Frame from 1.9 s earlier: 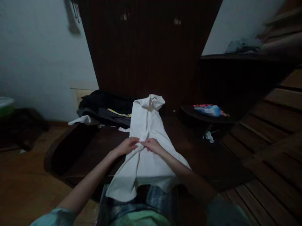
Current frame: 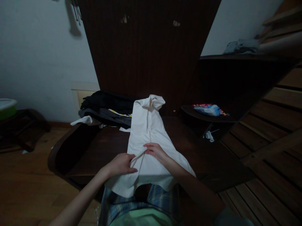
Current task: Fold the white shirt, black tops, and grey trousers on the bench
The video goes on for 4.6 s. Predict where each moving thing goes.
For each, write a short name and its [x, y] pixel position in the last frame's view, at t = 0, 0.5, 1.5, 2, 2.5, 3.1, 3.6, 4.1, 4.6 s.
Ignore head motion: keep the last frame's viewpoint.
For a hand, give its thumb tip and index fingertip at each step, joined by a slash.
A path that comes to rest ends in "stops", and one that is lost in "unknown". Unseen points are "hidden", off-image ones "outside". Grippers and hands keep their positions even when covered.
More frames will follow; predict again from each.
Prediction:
left hand: [136, 170]/[132, 165] [148, 180]/[147, 182] [129, 160]/[127, 161] [133, 164]/[135, 159] [128, 169]/[127, 172] [127, 170]/[131, 165] [132, 161]/[133, 162] [156, 157]/[157, 154] [153, 144]/[150, 136]
right hand: [145, 147]/[145, 146] [143, 154]/[144, 154] [150, 173]/[146, 165] [149, 171]/[151, 167] [148, 172]/[149, 167] [148, 169]/[146, 168] [165, 156]/[163, 150] [186, 160]/[182, 158] [171, 152]/[171, 154]

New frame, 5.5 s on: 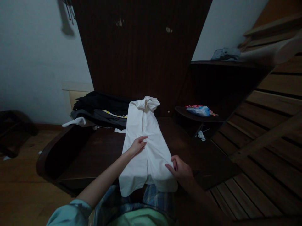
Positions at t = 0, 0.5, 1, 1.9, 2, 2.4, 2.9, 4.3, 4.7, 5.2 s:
right hand: [167, 166]/[169, 163] [164, 175]/[163, 174] [150, 178]/[149, 172] [154, 166]/[153, 162] [160, 158]/[160, 157] [166, 154]/[167, 157] [170, 158]/[170, 157] [166, 164]/[165, 167] [151, 167]/[155, 171] [148, 164]/[152, 162]

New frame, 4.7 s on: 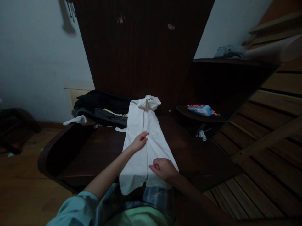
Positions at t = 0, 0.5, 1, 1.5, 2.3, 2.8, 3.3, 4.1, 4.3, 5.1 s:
left hand: [147, 139]/[150, 134] [147, 139]/[150, 134] [147, 139]/[150, 134] [146, 140]/[150, 135] [147, 139]/[150, 135] [151, 129]/[152, 126] [150, 130]/[151, 124] [148, 124]/[150, 118] [148, 123]/[148, 119] [150, 136]/[152, 130]
right hand: [152, 166]/[155, 170] [149, 163]/[152, 161] [151, 164]/[152, 166] [154, 156]/[154, 159] [145, 165]/[141, 156] [145, 169]/[142, 158] [145, 168]/[142, 158] [145, 169]/[142, 158] [145, 169]/[142, 158] [144, 171]/[141, 158]

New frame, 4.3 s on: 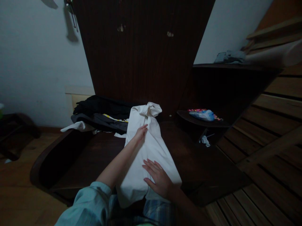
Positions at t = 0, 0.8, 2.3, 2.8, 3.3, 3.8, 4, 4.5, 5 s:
white shirt: [148, 150] [149, 152] [147, 144] [147, 146] stops
left hand: [148, 129]/[149, 125] [150, 142]/[153, 136] [140, 140]/[140, 134] [142, 185]/[148, 165] [139, 178]/[146, 169] [144, 186]/[147, 171] [143, 190]/[147, 170] [143, 188]/[147, 170] [150, 186]/[152, 170]
right hand: [145, 179]/[142, 167] [144, 182]/[141, 167] [152, 141]/[153, 134] [155, 182]/[151, 170] [162, 186]/[157, 181] [174, 184]/[163, 177] [176, 182]/[167, 175] [179, 183]/[168, 176] [159, 175]/[156, 176]

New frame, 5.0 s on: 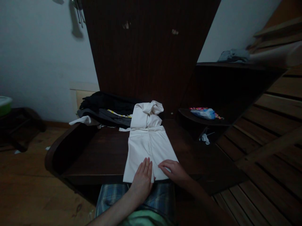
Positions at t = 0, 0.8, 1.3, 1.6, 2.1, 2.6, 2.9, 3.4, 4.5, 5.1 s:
left hand: [152, 177]/[153, 163] [125, 179]/[133, 160] [125, 180]/[132, 165] [125, 180]/[132, 166] [123, 179]/[135, 167] [123, 179]/[135, 167] [123, 179]/[134, 167] [138, 181]/[147, 166] [146, 182]/[156, 169] [148, 184]/[158, 174]
right hand: [160, 167]/[157, 168] [150, 147]/[147, 142] [151, 145]/[147, 142] [150, 144]/[147, 141] [151, 144]/[151, 144] [149, 143]/[151, 141] [149, 141]/[151, 140] [151, 144]/[151, 144] [161, 178]/[153, 176] [174, 173]/[169, 172]

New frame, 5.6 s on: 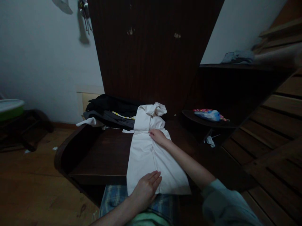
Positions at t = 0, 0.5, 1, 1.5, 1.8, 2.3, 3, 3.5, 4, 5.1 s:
left hand: [154, 194]/[163, 179] [154, 195]/[163, 180] [155, 195]/[163, 180] [131, 189]/[147, 181] [124, 182]/[136, 177] [129, 201]/[139, 192] [138, 145]/[137, 150] [157, 184]/[165, 167] [156, 180]/[165, 169] [152, 185]/[165, 176]
right hand: [151, 135]/[149, 134] [149, 133]/[147, 133] [151, 133]/[152, 133] [171, 174]/[167, 163] [188, 182]/[177, 173] [189, 195]/[179, 189] [172, 151]/[172, 154] [159, 134]/[158, 133] [150, 133]/[153, 134] [156, 127]/[157, 127]

